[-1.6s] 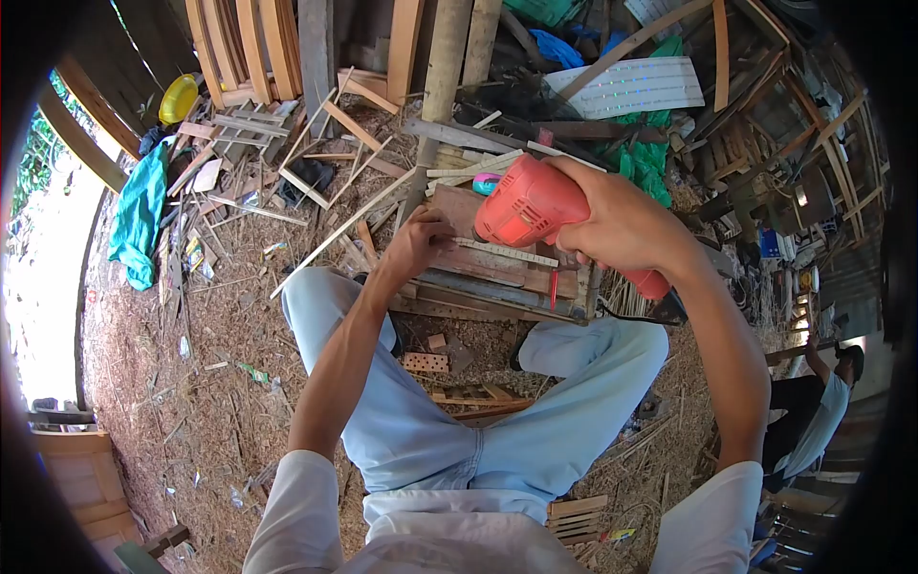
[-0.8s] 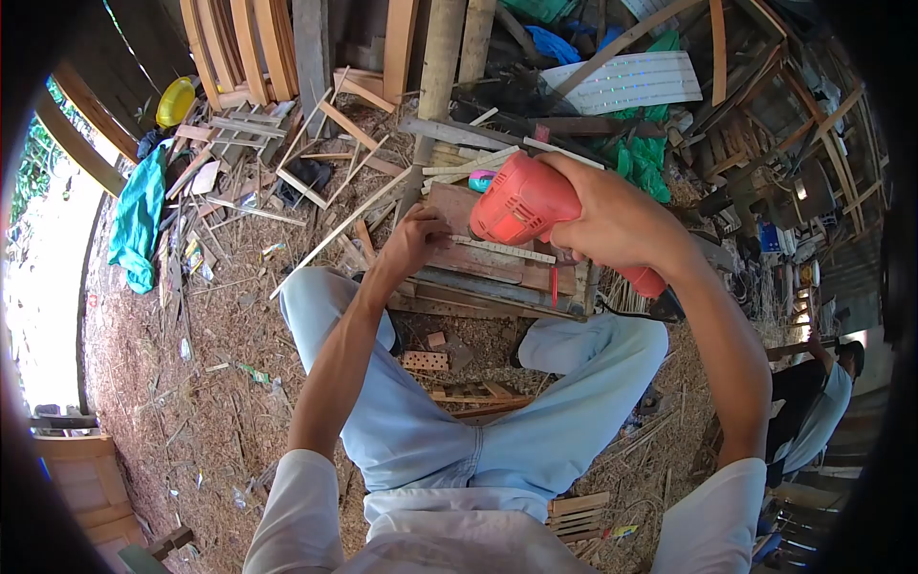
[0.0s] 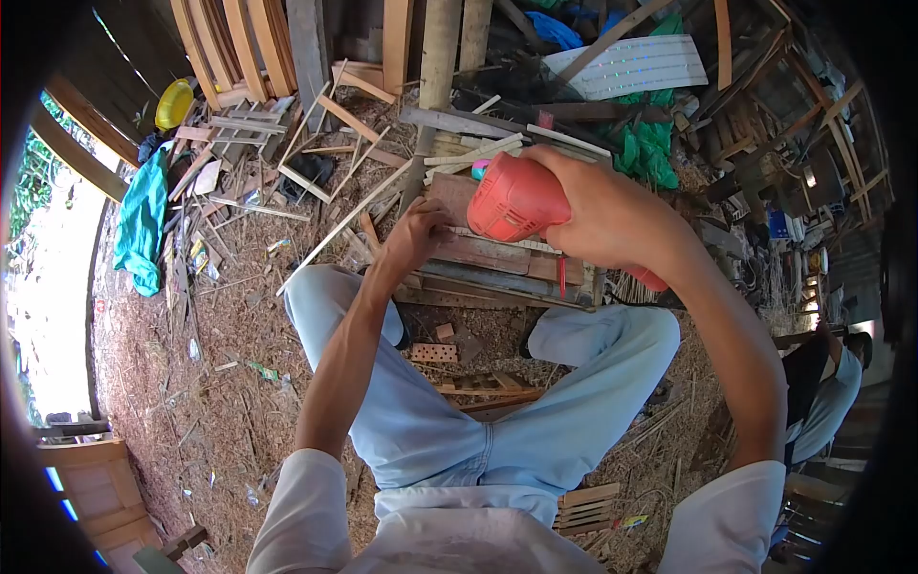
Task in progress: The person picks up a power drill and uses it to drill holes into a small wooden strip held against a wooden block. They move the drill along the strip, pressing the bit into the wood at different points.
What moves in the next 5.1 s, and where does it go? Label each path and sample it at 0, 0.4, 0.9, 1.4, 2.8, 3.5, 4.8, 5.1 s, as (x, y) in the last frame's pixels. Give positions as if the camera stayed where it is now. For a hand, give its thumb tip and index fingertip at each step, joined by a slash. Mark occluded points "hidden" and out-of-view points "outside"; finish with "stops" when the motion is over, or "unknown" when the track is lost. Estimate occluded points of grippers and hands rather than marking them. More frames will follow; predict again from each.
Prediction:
red power drill: (522, 199) (516, 200) (519, 197) (519, 200) (612, 201) (605, 226) (628, 223) (594, 214)
small pale wooden strip: (505, 238) (503, 238) (505, 241) (508, 242) (481, 211) (486, 210) (464, 220) (460, 222)
left hand: (451, 236)/(451, 222) (448, 235)/(450, 223) (448, 234)/(449, 223) (450, 232)/(453, 221) (446, 229)/(442, 216) (480, 243)/(467, 223) (463, 223)/(474, 212) (469, 237)/(477, 218)
right hand: (555, 228)/(532, 167) (550, 226)/(523, 167) (556, 223)/(528, 167) (551, 221)/(524, 164) (611, 239)/(630, 197) (602, 258)/(632, 228) (634, 261)/(652, 212) (615, 251)/(627, 177)

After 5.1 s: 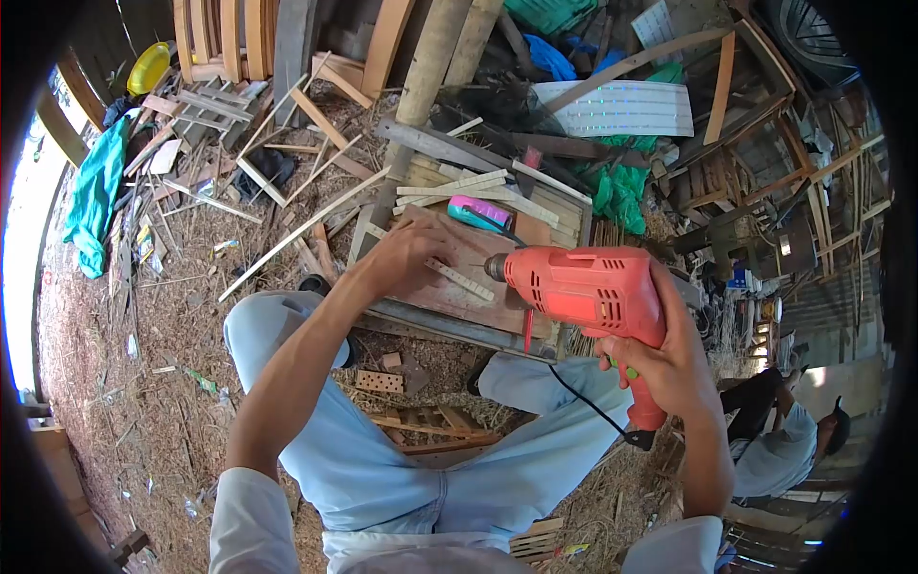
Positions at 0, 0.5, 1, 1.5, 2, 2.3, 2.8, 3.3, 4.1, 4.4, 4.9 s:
red power drill: (591, 293) (573, 294) (581, 291) (580, 294) (581, 292) (581, 293) (577, 291) (561, 248) (551, 254) (546, 258) (543, 262)
right hand: (610, 338)/(631, 255) (594, 340)/(616, 249) (606, 334)/(619, 249) (601, 338)/(621, 250) (602, 335)/(621, 249) (604, 335)/(621, 248) (598, 335)/(611, 244) (594, 295)/(573, 199) (582, 296)/(557, 199) (575, 291)/(547, 205) (569, 299)/(547, 211)

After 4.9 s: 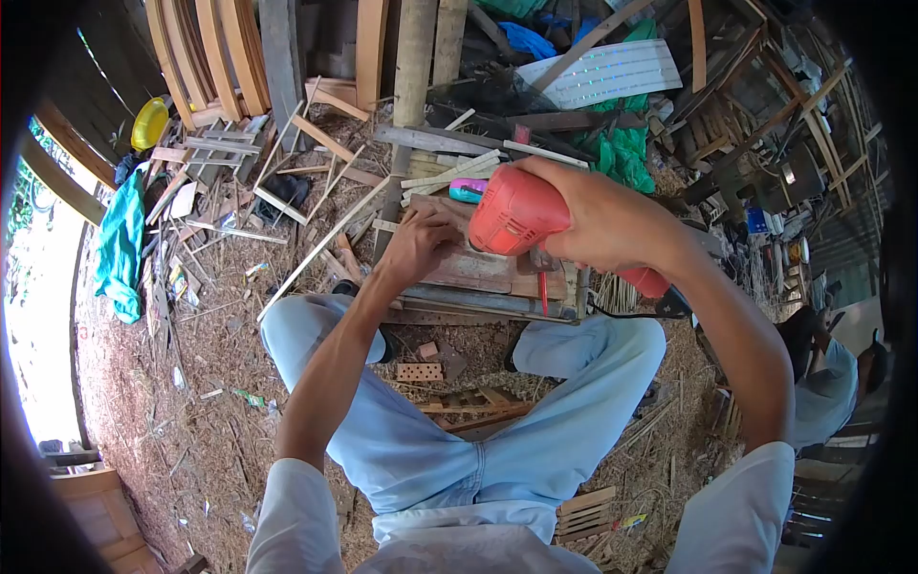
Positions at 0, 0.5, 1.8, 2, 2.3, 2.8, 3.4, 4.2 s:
red power drill: (524, 212) (550, 199) (551, 213) stops
right hand: (553, 240)/(520, 169) (585, 240)/(557, 154) (584, 250)/(563, 170) (584, 252)/(563, 170) (587, 251)/(563, 167) (587, 250)/(564, 166) (589, 249)/(565, 166) (578, 241)/(553, 158)

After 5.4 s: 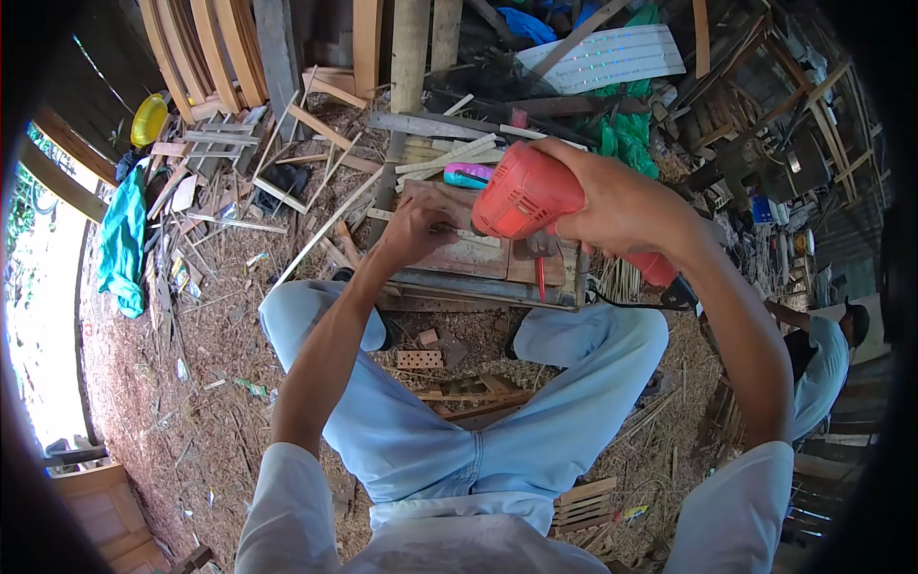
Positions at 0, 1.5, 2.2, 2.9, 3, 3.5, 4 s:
red power drill: (532, 194) (553, 201) (542, 200) (532, 195) (529, 196) (523, 201) (520, 192)
right hand: (573, 225)/(534, 153) (592, 241)/(562, 149) (573, 239)/(558, 161) (564, 230)/(540, 147) (557, 230)/(535, 145) (550, 233)/(524, 153) (552, 223)/(522, 154)

